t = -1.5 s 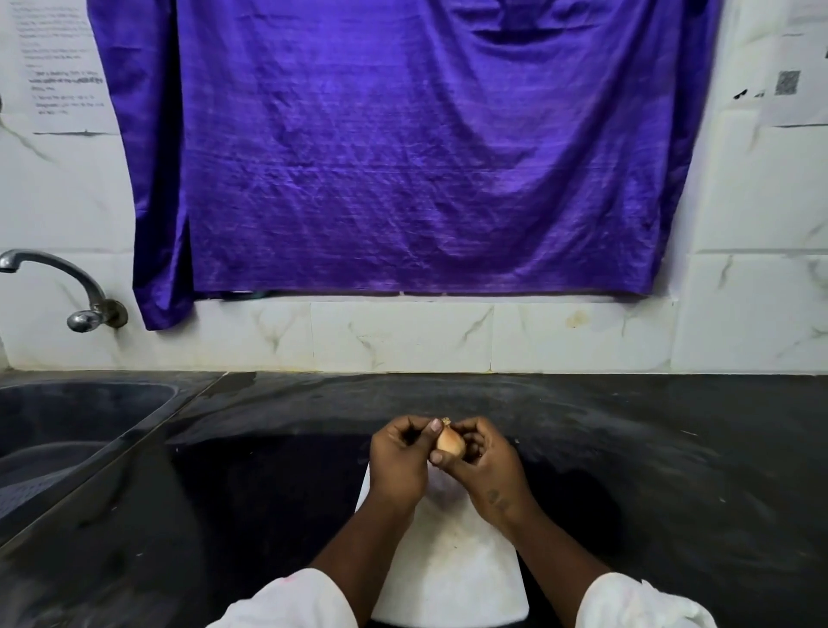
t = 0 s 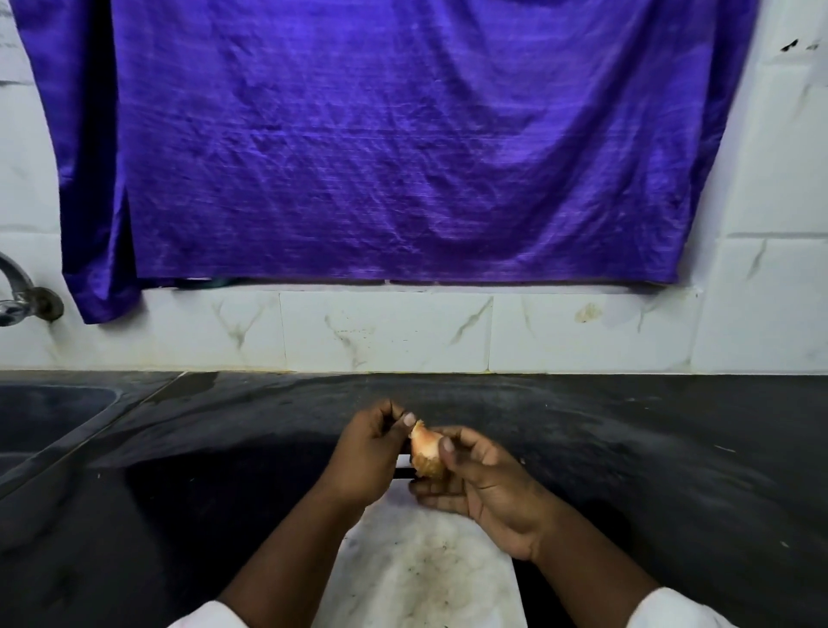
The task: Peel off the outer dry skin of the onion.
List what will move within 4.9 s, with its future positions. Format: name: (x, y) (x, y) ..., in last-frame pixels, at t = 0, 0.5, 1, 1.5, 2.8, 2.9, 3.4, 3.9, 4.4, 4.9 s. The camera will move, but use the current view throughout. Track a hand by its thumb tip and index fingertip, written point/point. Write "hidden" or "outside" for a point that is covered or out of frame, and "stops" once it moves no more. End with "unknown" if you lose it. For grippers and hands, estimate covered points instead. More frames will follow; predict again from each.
small onion: (427, 449) (417, 428) (423, 426) (436, 433) (433, 424) (432, 423) (454, 420) (456, 428) (442, 434) (438, 435)
left hand: (409, 415)/(414, 437) (393, 409)/(400, 418) (396, 405)/(400, 413) (406, 404)/(410, 416) (403, 412)/(416, 417) (405, 411)/(417, 416) (400, 407)/(419, 407) (407, 480)/(407, 494) (423, 432)/(427, 423) (417, 432)/(421, 424)
right hand: (438, 443)/(423, 436) (423, 428)/(416, 410) (426, 423)/(412, 397) (454, 407)/(413, 426) (440, 416)/(429, 411) (442, 410)/(430, 414) (466, 395)/(426, 420) (465, 408)/(424, 417) (448, 410)/(424, 421) (442, 417)/(426, 428)

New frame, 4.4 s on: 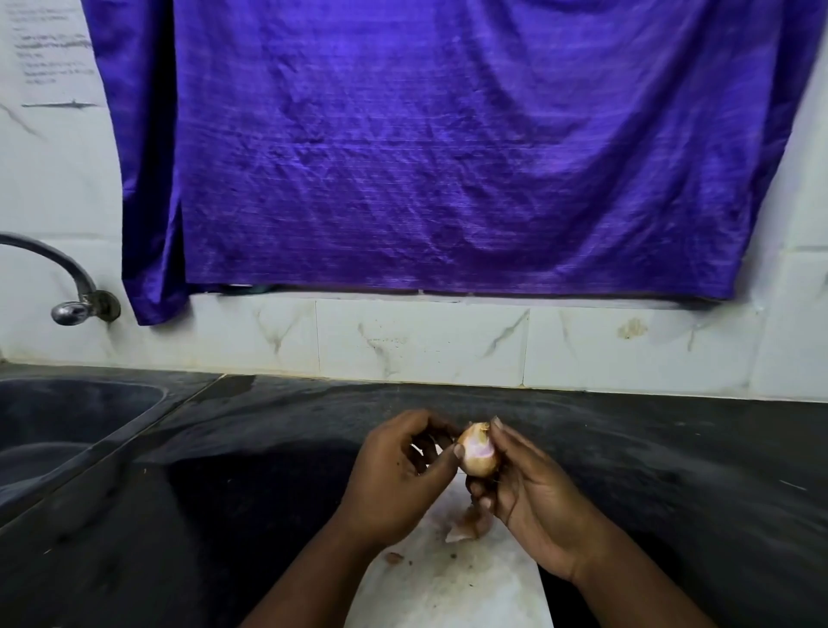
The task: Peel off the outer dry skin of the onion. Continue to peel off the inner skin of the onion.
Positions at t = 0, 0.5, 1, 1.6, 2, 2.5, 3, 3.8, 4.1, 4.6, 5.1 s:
small onion: (477, 451) (473, 451) (468, 452) (469, 451) (464, 449) (470, 441) (470, 435) (472, 438) (470, 438) (476, 438) (496, 425)
left hand: (458, 448)/(463, 439) (451, 447)/(456, 440) (447, 444)/(445, 445) (447, 435)/(452, 438) (438, 423)/(442, 439) (409, 424)/(417, 434) (428, 433)/(445, 436) (467, 459)/(458, 377) (464, 458)/(457, 380) (456, 447)/(445, 370) (478, 474)/(472, 391)
right hand: (485, 426)/(459, 436) (478, 434)/(460, 444) (473, 442)/(457, 437) (481, 438)/(459, 433) (474, 444)/(459, 426) (490, 449)/(460, 421) (493, 428)/(462, 416) (481, 436)/(457, 428) (481, 435)/(457, 432) (484, 433)/(462, 429) (513, 410)/(483, 421)

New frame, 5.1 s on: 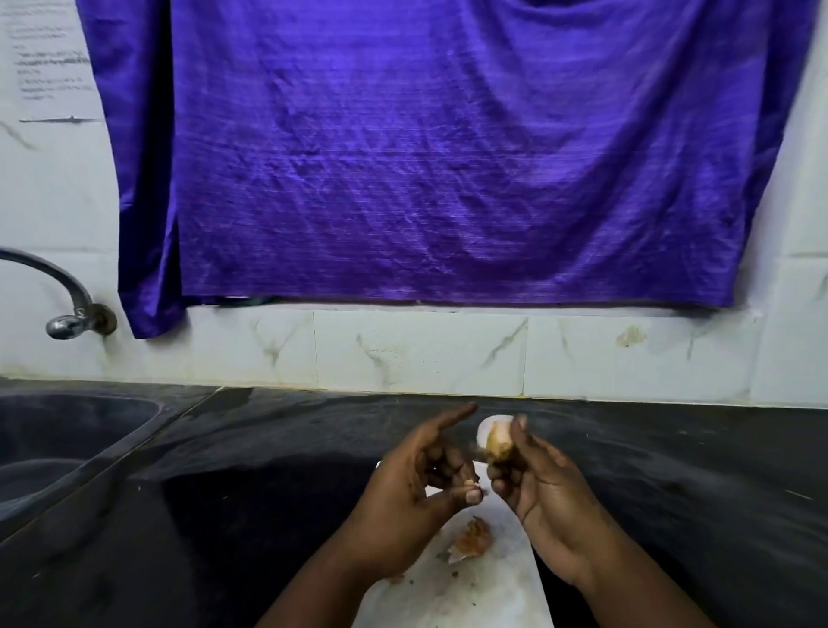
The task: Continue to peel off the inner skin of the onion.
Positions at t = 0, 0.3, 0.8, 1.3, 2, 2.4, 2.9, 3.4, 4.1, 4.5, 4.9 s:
small onion: (497, 438) (495, 439) (474, 444) (471, 449) (471, 446) (473, 451) (474, 449) (473, 451) (500, 435) (478, 452) (463, 452)
left hand: (479, 489)/(472, 403) (455, 478)/(459, 414) (464, 460)/(446, 393) (461, 465)/(452, 391) (455, 460)/(447, 391) (459, 463)/(450, 392) (460, 461)/(439, 382) (449, 448)/(439, 381) (447, 479)/(448, 405) (451, 452)/(440, 397) (462, 464)/(451, 386)
right hand: (513, 422)/(483, 433) (513, 426)/(483, 432) (480, 457)/(471, 435) (469, 471)/(474, 445) (476, 464)/(469, 448) (475, 470)/(474, 448) (473, 465)/(476, 443) (481, 449)/(463, 442) (519, 424)/(488, 433) (481, 458)/(468, 441) (474, 461)/(464, 447)

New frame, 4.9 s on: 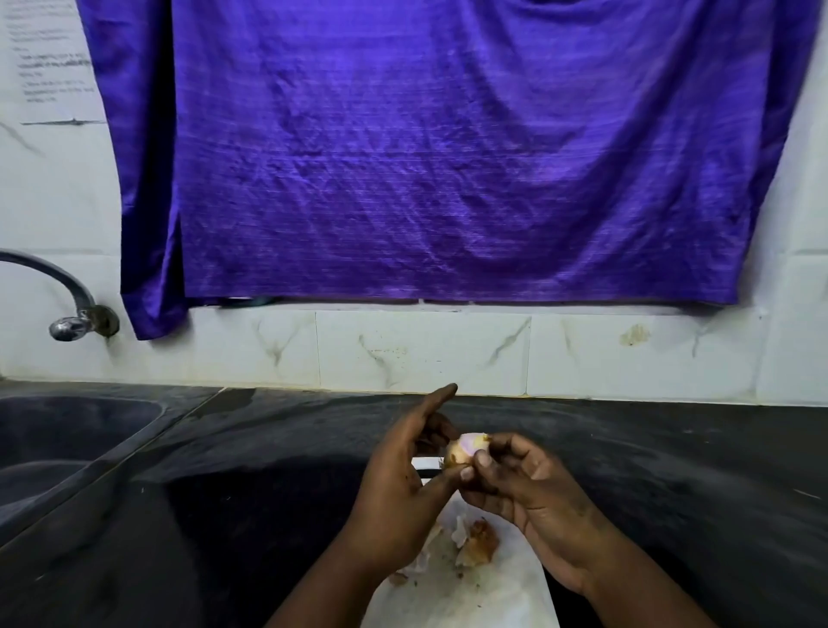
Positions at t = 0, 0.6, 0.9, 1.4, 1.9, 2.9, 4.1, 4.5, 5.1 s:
small onion: (467, 452) (466, 455) (468, 453) (473, 452) (494, 446) (471, 457) (472, 457) (479, 462) (515, 439)
left hand: (466, 464)/(455, 385) (466, 469)/(458, 387) (467, 464)/(453, 382) (461, 461)/(450, 385) (475, 476)/(464, 397) (470, 465)/(455, 380) (469, 450)/(437, 366) (456, 454)/(437, 372) (472, 481)/(472, 403)
right hand: (478, 462)/(468, 447) (477, 464)/(470, 451) (478, 459)/(472, 448) (481, 453)/(467, 438) (509, 431)/(485, 430) (486, 449)/(463, 439) (483, 443)/(468, 440) (483, 445)/(468, 447) (525, 414)/(507, 427)

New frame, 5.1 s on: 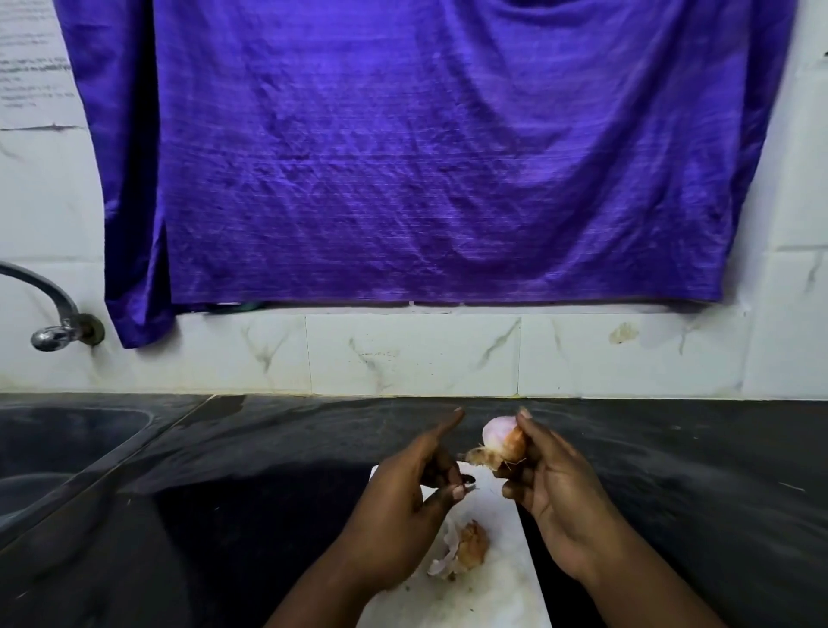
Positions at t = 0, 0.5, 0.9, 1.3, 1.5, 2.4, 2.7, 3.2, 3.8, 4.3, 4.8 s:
small onion: (505, 440) (470, 456) (465, 462) (465, 465) (470, 460) (487, 449) (481, 458) (475, 462) (478, 456) (472, 458) (464, 465)
left hand: (463, 483)/(461, 405) (470, 467)/(443, 388) (472, 477)/(449, 384) (474, 483)/(448, 383) (463, 473)/(448, 384) (461, 469)/(461, 403) (451, 460)/(447, 395) (472, 470)/(456, 387) (465, 473)/(454, 385) (470, 467)/(453, 398) (466, 473)/(447, 383)
right hand: (514, 415)/(497, 429) (486, 435)/(466, 442) (478, 439)/(454, 446) (475, 440)/(449, 459) (478, 434)/(456, 446) (504, 425)/(470, 434) (498, 431)/(460, 434) (487, 434)/(458, 445) (492, 427)/(469, 452) (479, 443)/(468, 442) (479, 440)/(455, 447)

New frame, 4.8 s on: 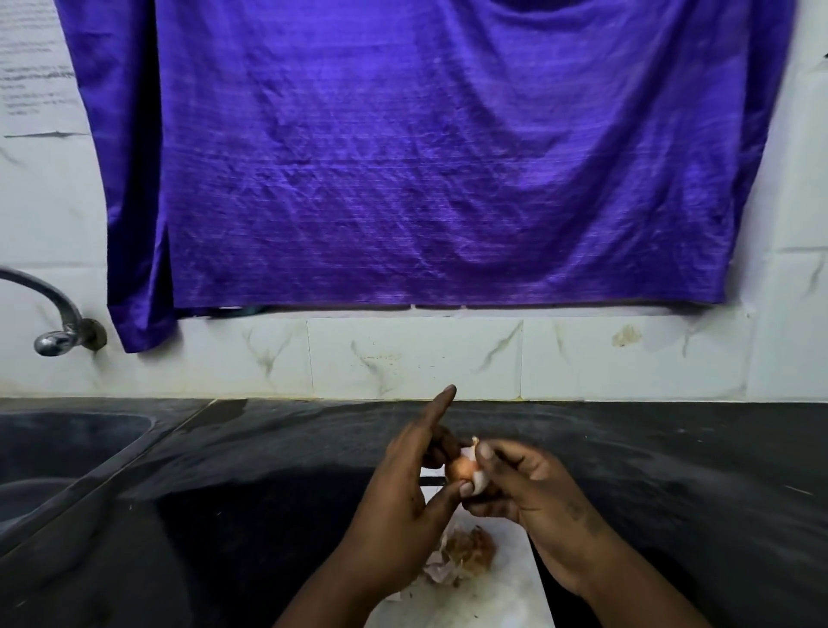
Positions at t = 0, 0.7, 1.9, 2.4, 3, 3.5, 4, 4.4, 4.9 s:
small onion: (467, 470) (466, 475) (476, 481) (475, 479) (480, 482) (499, 461) (490, 468) (487, 469) (485, 478)
left hand: (469, 478)/(450, 387) (471, 483)/(445, 379) (465, 474)/(448, 381) (488, 490)/(466, 389) (489, 487)/(466, 391) (478, 498)/(469, 403) (460, 492)/(454, 402) (469, 480)/(470, 406) (481, 492)/(487, 413)
right hand: (481, 444)/(457, 452) (474, 450)/(458, 447) (478, 451)/(467, 459) (479, 442)/(465, 471) (479, 439)/(464, 468) (508, 423)/(483, 453) (495, 430)/(469, 458) (492, 430)/(462, 462) (485, 437)/(463, 470)

